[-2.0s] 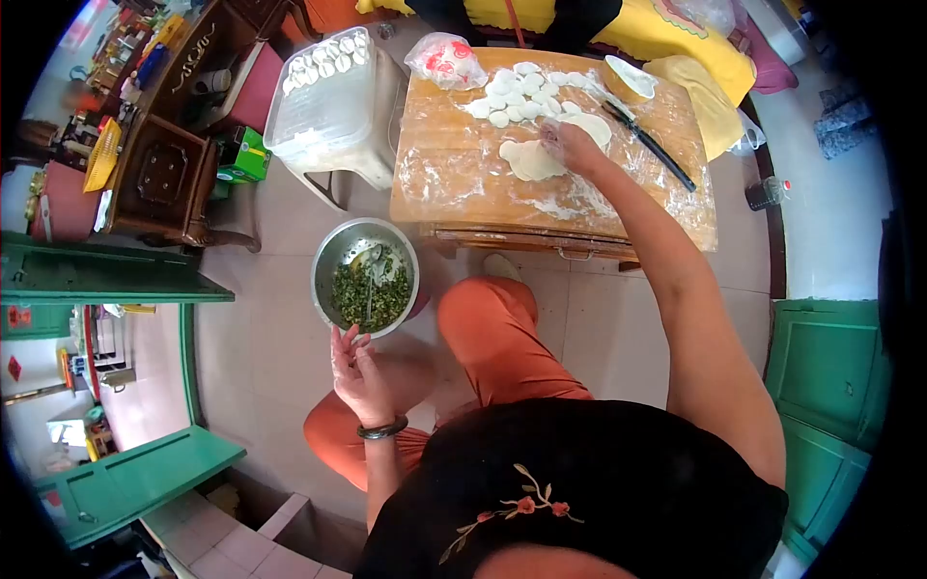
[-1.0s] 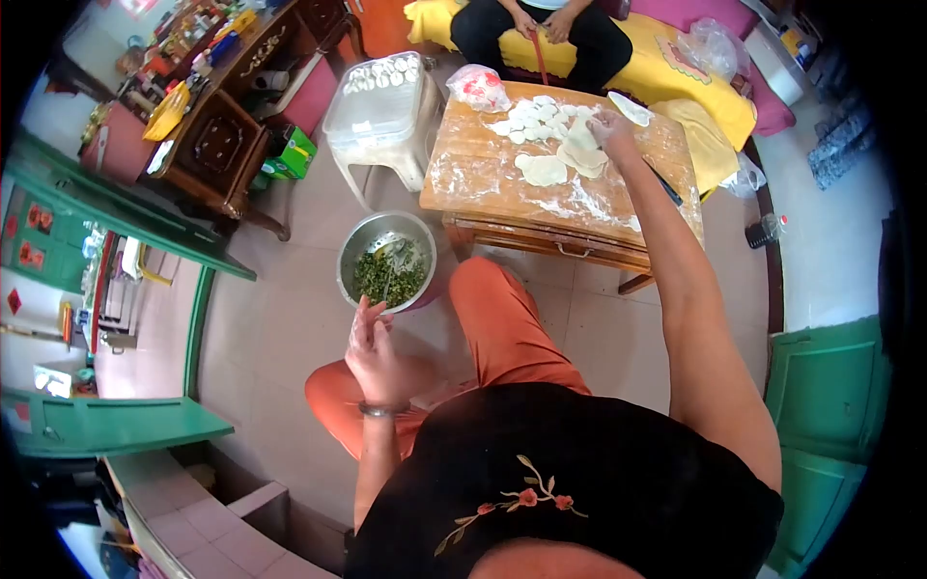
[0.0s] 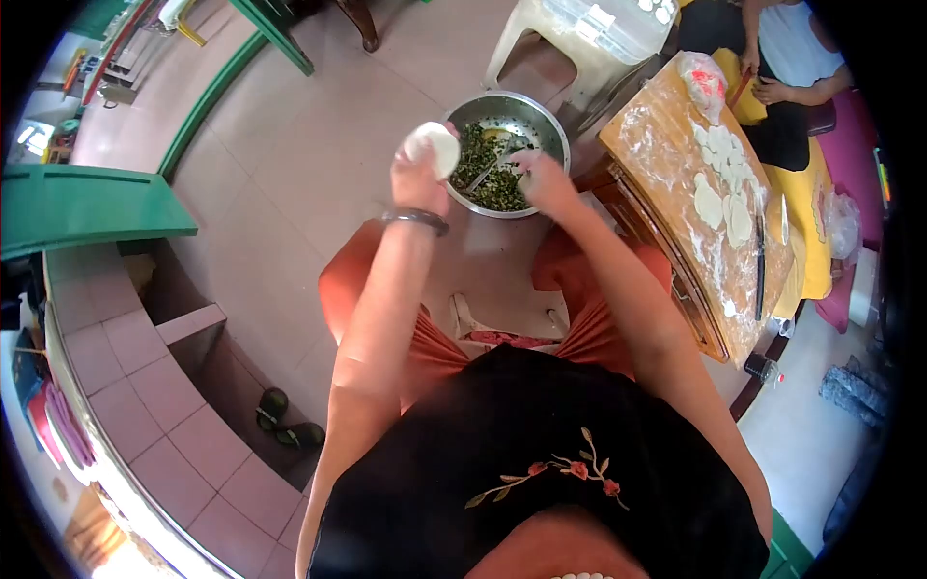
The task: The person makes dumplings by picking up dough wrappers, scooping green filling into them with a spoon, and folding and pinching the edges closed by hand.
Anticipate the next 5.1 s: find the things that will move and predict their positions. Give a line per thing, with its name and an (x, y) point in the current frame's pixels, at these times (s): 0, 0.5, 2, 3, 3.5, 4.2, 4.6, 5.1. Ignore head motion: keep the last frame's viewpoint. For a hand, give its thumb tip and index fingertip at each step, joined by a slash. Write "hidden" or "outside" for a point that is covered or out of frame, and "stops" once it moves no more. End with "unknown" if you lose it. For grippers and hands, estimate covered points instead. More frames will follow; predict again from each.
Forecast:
round dough wrapper: (435, 149) (405, 124) stops
metal spoon: (484, 174) (484, 175) (519, 128) (517, 138) (473, 164) (507, 139) (496, 167) (508, 133)
left hand: (428, 138)/(433, 127) (399, 110)/(402, 105) (383, 115)/(392, 108) (379, 115)/(389, 107) (382, 114)/(394, 104) (385, 113)/(397, 103) (380, 117)/(389, 109) (383, 111)/(394, 103)
right hand: (526, 175)/(515, 160) (492, 162)/(492, 162) (524, 126)/(522, 122) (521, 139)/(517, 134) (471, 167)/(467, 163) (499, 119)/(499, 117) (491, 176)/(489, 174) (506, 128)/(506, 131)

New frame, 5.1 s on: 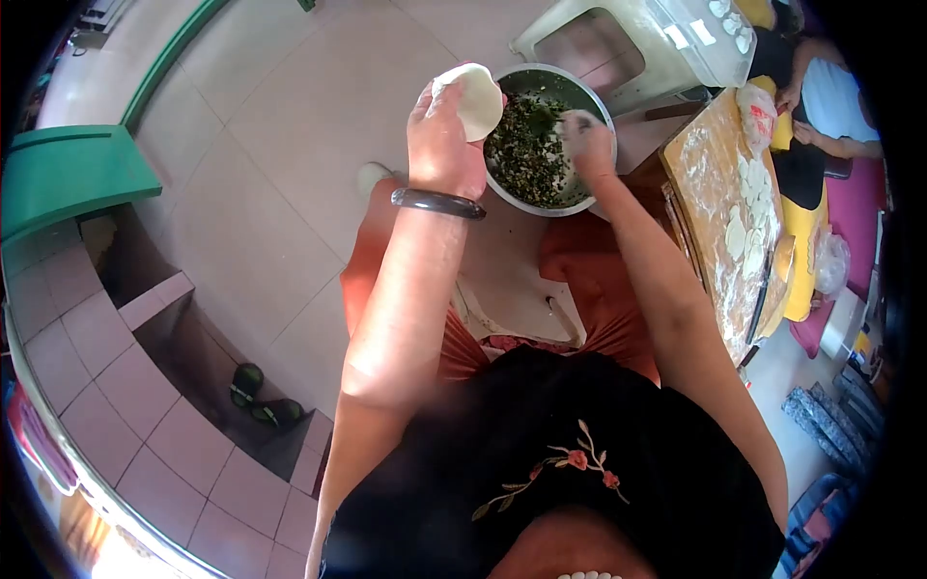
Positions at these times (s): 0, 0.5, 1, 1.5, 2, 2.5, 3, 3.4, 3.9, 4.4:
round dough wrapper: (471, 101) (476, 100) (472, 101) (471, 99) (471, 100) (471, 98) (479, 101) (480, 101) (494, 103) (546, 116)
metal spoon: (559, 119) (551, 109) (559, 128) (579, 132) (575, 128) (555, 159) (563, 181) (571, 174) (615, 129) (621, 134)
left hand: (456, 80)/(469, 70) (459, 78)/(474, 67) (454, 79)/(469, 69) (455, 80)/(470, 69) (454, 80)/(468, 69) (457, 81)/(463, 69) (466, 81)/(474, 70) (467, 81)/(474, 70) (474, 84)/(487, 73) (519, 91)/(544, 81)
right hand: (567, 118)/(565, 120) (569, 98)/(558, 99) (577, 119)/(567, 122) (586, 125)/(582, 132) (576, 128)/(576, 130) (561, 155)/(556, 153) (575, 174)/(564, 176) (597, 167)/(585, 171) (662, 136)/(642, 133) (657, 154)/(640, 142)

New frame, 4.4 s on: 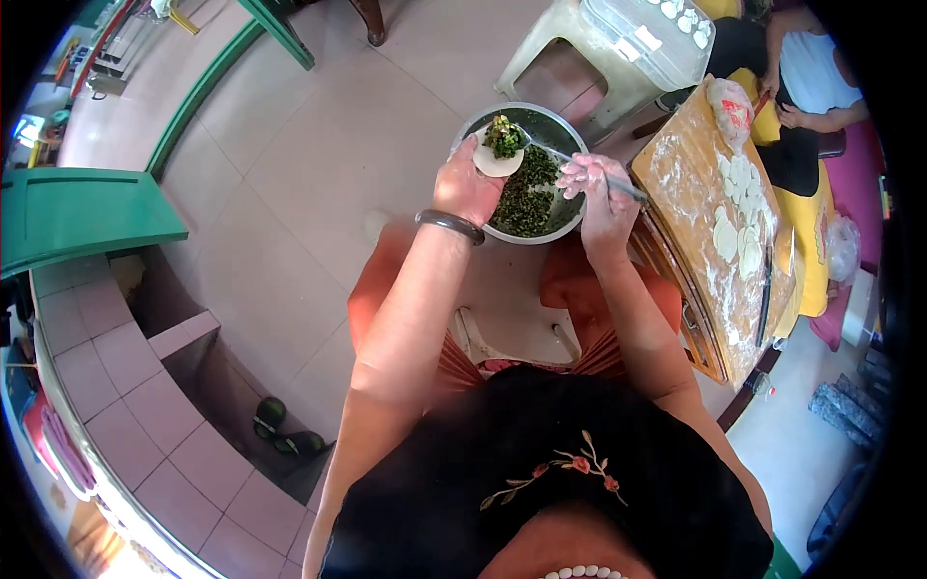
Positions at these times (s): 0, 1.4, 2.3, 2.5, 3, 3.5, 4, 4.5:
metal spoon: (558, 156) (549, 170) (603, 157) (591, 166) (591, 175) (593, 168) (581, 178) (590, 157)
right hand: (593, 167)/(578, 160) (578, 202)/(574, 192) (647, 180)/(634, 168) (629, 178)/(616, 169) (638, 189)/(621, 180) (632, 180)/(617, 172) (628, 189)/(609, 183) (641, 168)/(621, 162)

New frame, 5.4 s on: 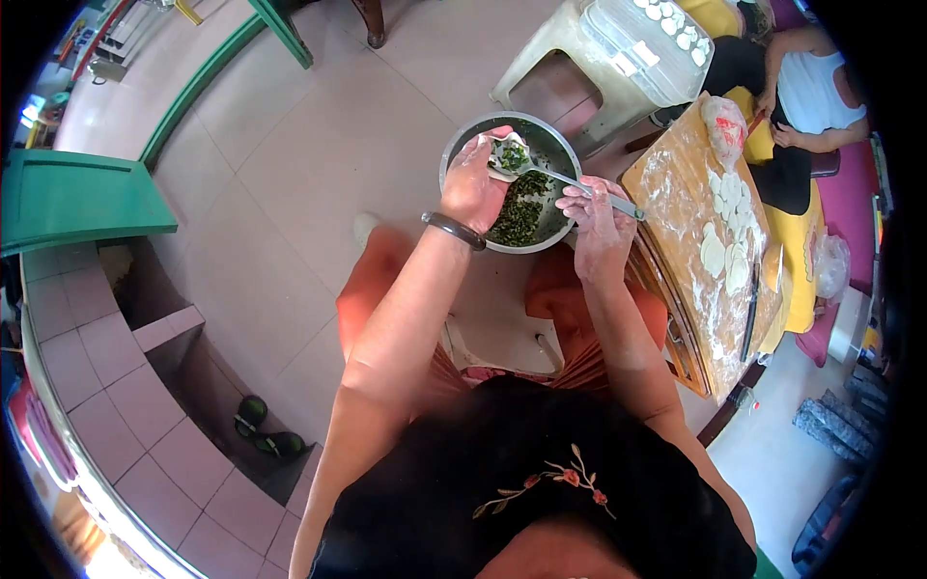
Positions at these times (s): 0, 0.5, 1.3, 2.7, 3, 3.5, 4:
round dough wrapper: (505, 158) (482, 147) (499, 146) (533, 162) (537, 173) (531, 164) (535, 159)
metal spoon: (561, 178) (581, 168) (538, 188) (586, 163) (577, 166) (619, 150) (592, 180)
left hand: (483, 134)/(506, 130) (444, 131)/(478, 123) (468, 128)/(513, 124) (549, 173)/(548, 130) (546, 159)/(549, 130) (519, 143)/(539, 145) (515, 138)/(542, 143)
right hand: (600, 186)/(586, 178) (620, 174)/(604, 171) (513, 181)/(513, 165) (556, 150)/(555, 145) (545, 155)/(544, 151) (593, 126)/(576, 115) (553, 160)/(555, 154)

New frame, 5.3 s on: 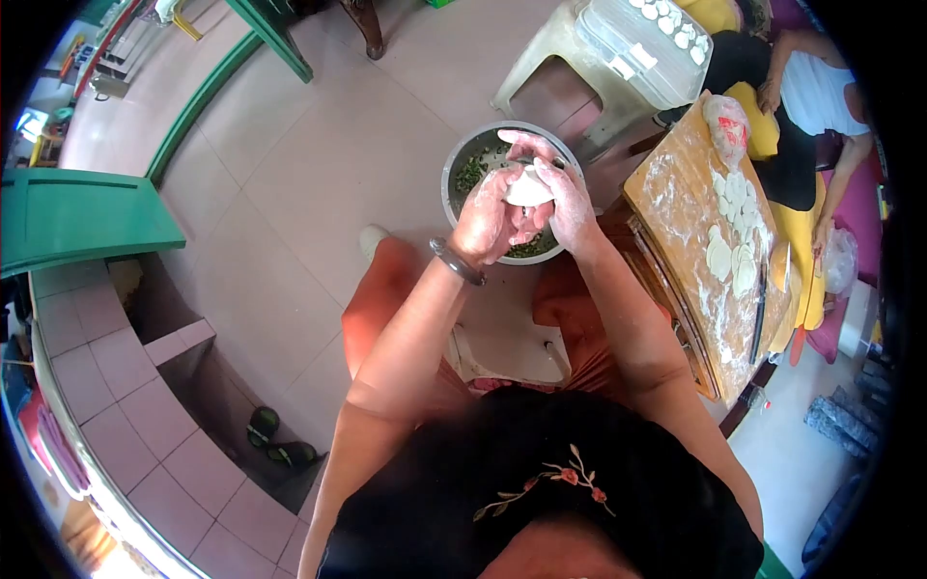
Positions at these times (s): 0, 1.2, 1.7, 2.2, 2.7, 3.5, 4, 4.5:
round dough wrapper: (529, 188) (472, 182) (604, 110) (667, 151) (705, 182) (705, 182) (705, 182) hidden
metal spoon: (536, 158) (619, 173) (615, 178) (615, 178) (615, 179) (618, 183) (617, 182) hidden
left hand: (514, 165)/(547, 172) (512, 167)/(519, 155) (703, 144)/(680, 101) (758, 228)/(754, 211) (718, 262)/(722, 250) (723, 263)/(726, 249) (725, 255)/(723, 248) (770, 251)/(769, 252)
right hand: (540, 158)/(512, 139) (624, 162)/(622, 152) (636, 173)/(627, 167) (603, 169)/(590, 165) (606, 165)/(595, 162) (619, 168)/(611, 166) (612, 169)/(605, 167) (595, 170)/(576, 161)

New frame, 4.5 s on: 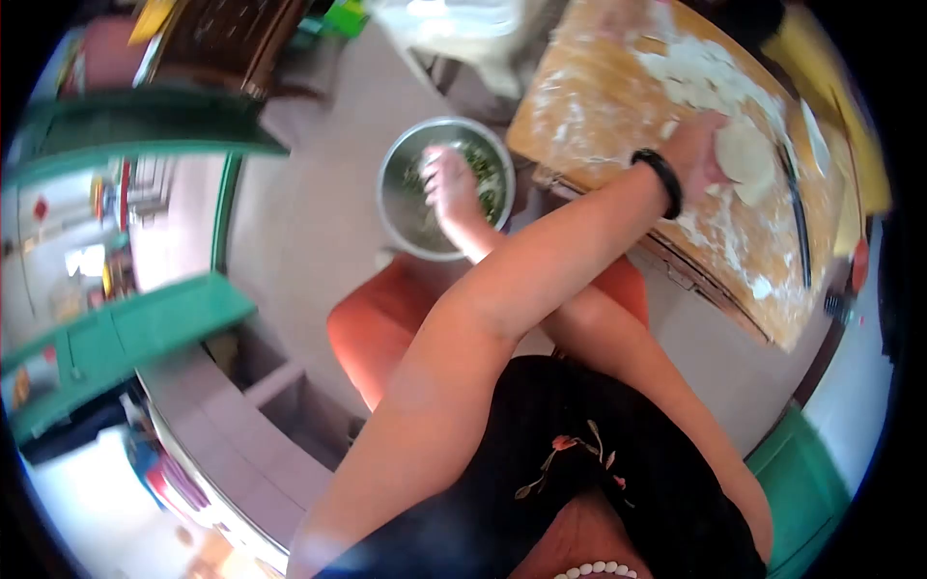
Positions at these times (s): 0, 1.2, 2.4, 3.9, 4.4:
metal spoon: hidden hidden (421, 205) (429, 202) (445, 200)
round dough wrapper: hidden (306, 239) (302, 240) (313, 233) (339, 220)
left hand: (730, 128)/(738, 129) (276, 245)/(284, 228) (274, 249)/(282, 231) (284, 241)/(294, 222) (312, 224)/(319, 210)
right hand: (442, 155)/(427, 156) (385, 181)/(393, 178) (426, 189)/(424, 195) (444, 186)/(437, 191) (461, 184)/(454, 193)

